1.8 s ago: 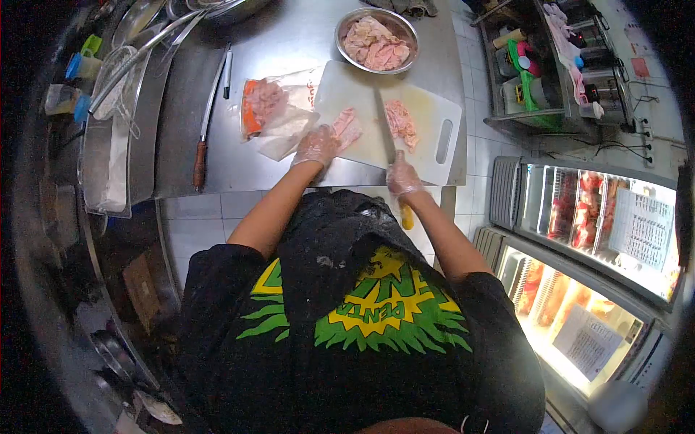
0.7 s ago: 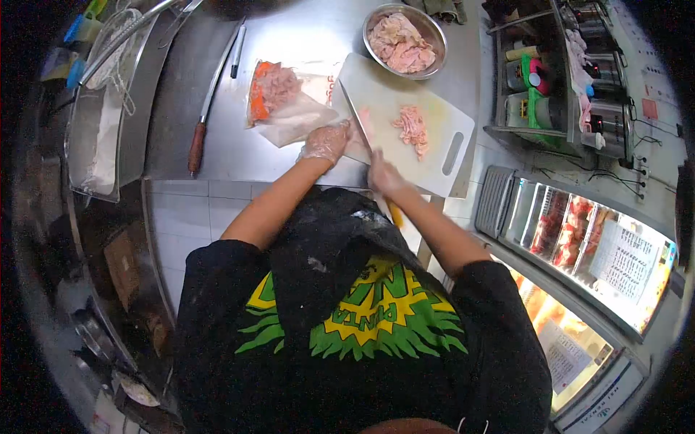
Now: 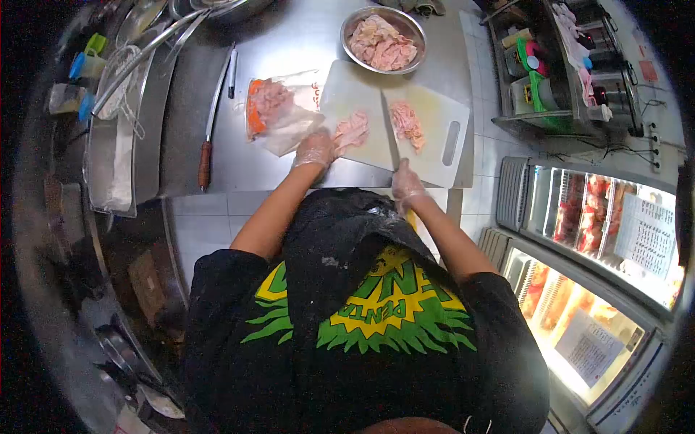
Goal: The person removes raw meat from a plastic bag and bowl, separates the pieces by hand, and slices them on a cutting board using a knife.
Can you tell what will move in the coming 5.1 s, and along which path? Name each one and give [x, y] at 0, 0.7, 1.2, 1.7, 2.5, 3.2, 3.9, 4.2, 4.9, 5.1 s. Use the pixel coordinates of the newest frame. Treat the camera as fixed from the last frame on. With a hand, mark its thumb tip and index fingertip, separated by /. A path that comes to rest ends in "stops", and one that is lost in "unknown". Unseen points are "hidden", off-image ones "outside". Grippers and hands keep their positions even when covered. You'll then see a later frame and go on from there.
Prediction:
large knife with yellow handle: [394, 152] [371, 156] [360, 138] [399, 153] [401, 156] [409, 156] [459, 170] [471, 174] [478, 179] [476, 181]
pink piece of raw meat: [350, 131] [353, 129] [351, 130] [350, 142] [361, 132] [368, 132] [381, 132] [365, 129] [356, 126] [365, 125]
left hand: [341, 147]/[325, 138] [345, 132]/[336, 130] [339, 137]/[333, 136] [352, 144]/[335, 141] [349, 136]/[344, 127] [355, 131]/[346, 131] [369, 133]/[358, 117] [354, 131]/[346, 126] [344, 125]/[336, 120] [351, 114]/[344, 112]
right hand: [398, 172]/[402, 166] [381, 177]/[384, 168] [363, 144]/[364, 145] [404, 177]/[408, 166] [404, 176]/[411, 167] [411, 172]/[416, 165] [460, 186]/[462, 180] [475, 189]/[473, 186] [477, 196]/[477, 193] [477, 197]/[477, 194]

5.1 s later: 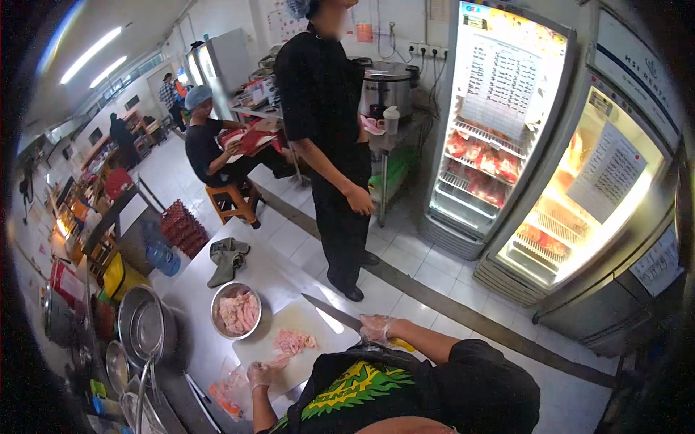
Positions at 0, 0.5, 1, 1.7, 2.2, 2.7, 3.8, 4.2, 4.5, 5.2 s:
large knife with yellow handle: [353, 322] [345, 329] [336, 335] [332, 338] [333, 338] [325, 338] [297, 367] [269, 365] [296, 369] [324, 349]
pink piece of raw meat: [279, 362] [278, 362] [280, 361] [265, 359] [266, 375] [268, 372] [274, 373] [275, 372] [275, 370] [273, 346]
left hand: [264, 365]/[262, 367] [271, 366]/[266, 368] [277, 368]/[273, 369] [263, 357]/[263, 359] [263, 370]/[262, 377] [271, 369]/[267, 373] [268, 375]/[269, 378] [274, 377]/[276, 375] [270, 375]/[272, 374] [276, 354]/[277, 350]
right hand: [363, 330]/[368, 324] [355, 338]/[360, 332] [347, 345]/[349, 336] [343, 342]/[345, 335] [343, 345]/[347, 341] [336, 348]/[341, 338] [313, 369]/[310, 362] [274, 370]/[278, 366] [311, 376]/[310, 369] [333, 360]/[336, 353]

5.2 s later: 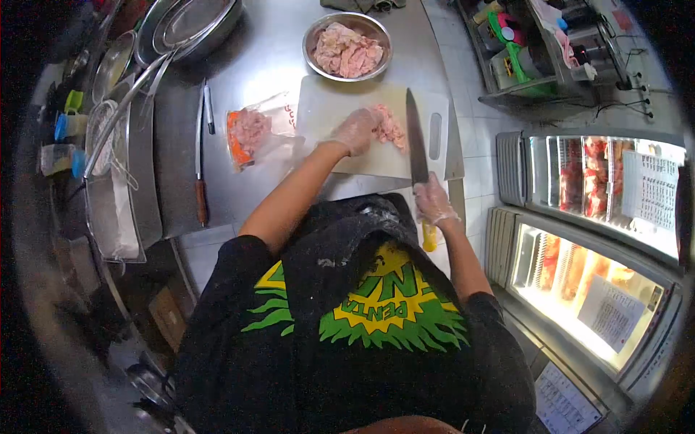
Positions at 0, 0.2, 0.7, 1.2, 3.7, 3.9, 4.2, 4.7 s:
large knife with yellow handle: [419, 166] [432, 166] [434, 130] [457, 133] [425, 130] [418, 132] [427, 130] [427, 130]
pale strip of raw meat: hidden hidden hidden [365, 35] [342, 67] [353, 84] [376, 126] [341, 141]
left hand: [374, 131]/[375, 127] [361, 132]/[362, 123] [379, 41]/[373, 42] [364, 40]/[354, 35] [329, 59]/[337, 55] [350, 86]/[353, 72] [378, 116]/[373, 106] [324, 110]/[328, 113]
right hand: [418, 185]/[424, 180] [431, 187]/[436, 184] [437, 150]/[441, 137] [455, 155]/[459, 144] [418, 145]/[426, 135] [414, 153]/[429, 138] [396, 137]/[401, 119] [362, 136]/[368, 136]

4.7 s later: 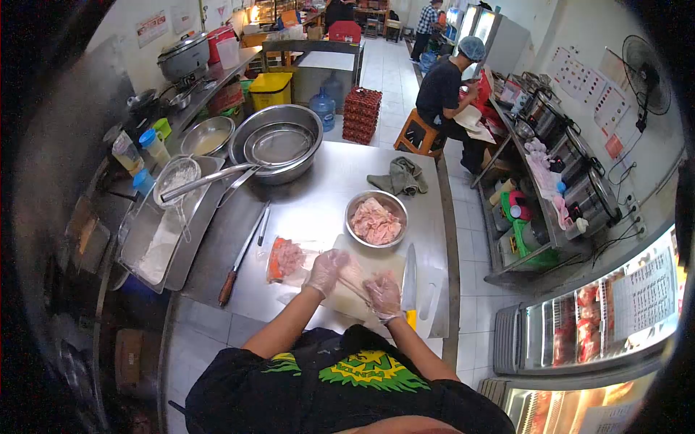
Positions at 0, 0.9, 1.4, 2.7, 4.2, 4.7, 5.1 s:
large knife with yellow handle: [409, 295] [407, 292] [408, 299] [367, 305] [378, 308] [374, 310] [351, 318]
pale strip of raw meat: [353, 282] [338, 302] [339, 306] [348, 294] [342, 295] [343, 297] [337, 297]
left hand: [349, 257]/[350, 260] [338, 289]/[338, 280] [334, 283]/[335, 282] [342, 292]/[339, 286] [339, 288]/[334, 284] [335, 294]/[331, 287] [329, 292]/[325, 289]
right hand: [368, 284]/[372, 285] [387, 303]/[392, 304] [404, 322]/[415, 316] [371, 323]/[376, 318] [373, 323]/[377, 316] [373, 324]/[379, 320] [354, 336]/[357, 331]

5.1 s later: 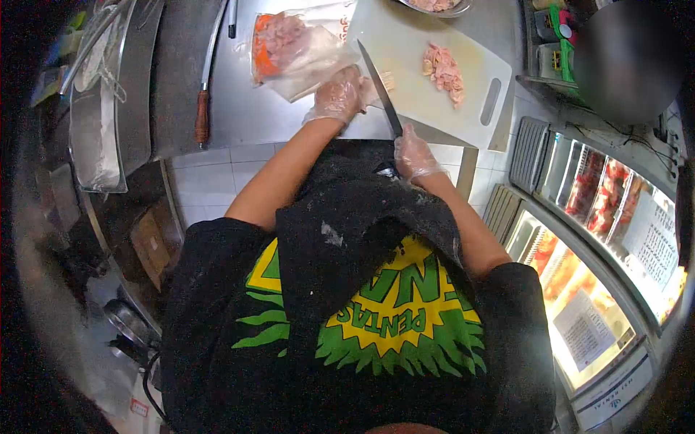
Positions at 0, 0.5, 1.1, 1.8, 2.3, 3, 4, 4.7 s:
large knife with yellow handle: [391, 115] [388, 106] [414, 123] [430, 113] [448, 111] [420, 103] [393, 55] [428, 108]
pale strip of raw meat: [374, 88] [367, 95] [373, 90] [381, 88] [416, 63] [393, 78] [385, 74] [384, 80]
left hand: [360, 82]/[352, 76] [361, 78]/[356, 75] [361, 85]/[351, 81] [373, 94]/[364, 73] [428, 65]/[419, 56] [384, 75]/[377, 68] [382, 74]/[379, 71] [385, 79]/[374, 70]
right hand: [398, 143]/[401, 135] [393, 128]/[397, 120] [418, 148]/[423, 132] [429, 144]/[435, 130] [444, 137]/[449, 128] [426, 126]/[431, 118] [398, 71]/[403, 61] [429, 131]/[436, 117]

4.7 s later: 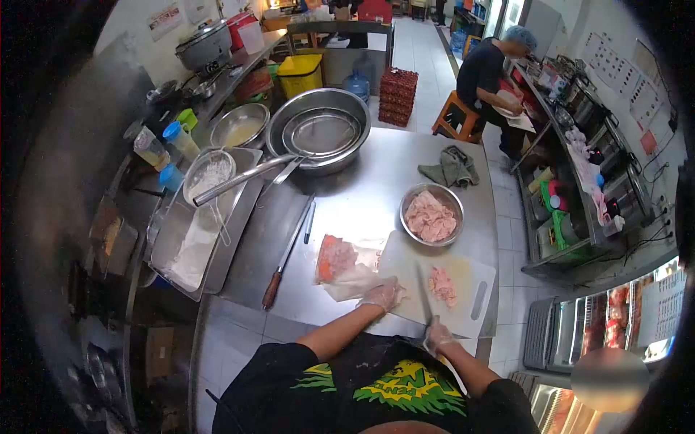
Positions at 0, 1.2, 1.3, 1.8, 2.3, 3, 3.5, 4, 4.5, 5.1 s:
large knife with yellow handle: [428, 312] [433, 305] [428, 308] [412, 309] [413, 312] [403, 287] [435, 314] [438, 315] [423, 315] [415, 311]
pale strip of raw meat: [400, 294] [416, 286] [406, 288] [408, 289] [406, 291] [402, 291] [399, 292] [406, 295] stops
left hand: [400, 293]/[394, 287] [412, 284]/[405, 284] [397, 290]/[391, 284] [399, 297]/[394, 294] [395, 292]/[393, 294] [395, 294]/[392, 294] [402, 295]/[392, 295] [412, 288]/[409, 285] [407, 291]/[402, 288] [400, 293]/[398, 290]
right hand: [427, 328]/[434, 319] [432, 322]/[437, 317] [430, 322]/[436, 318] [415, 320]/[418, 317] [418, 321]/[420, 322] [401, 298]/[402, 294] [437, 322]/[440, 321] [438, 331]/[445, 324] [427, 330]/[433, 323] [420, 327]/[423, 321]

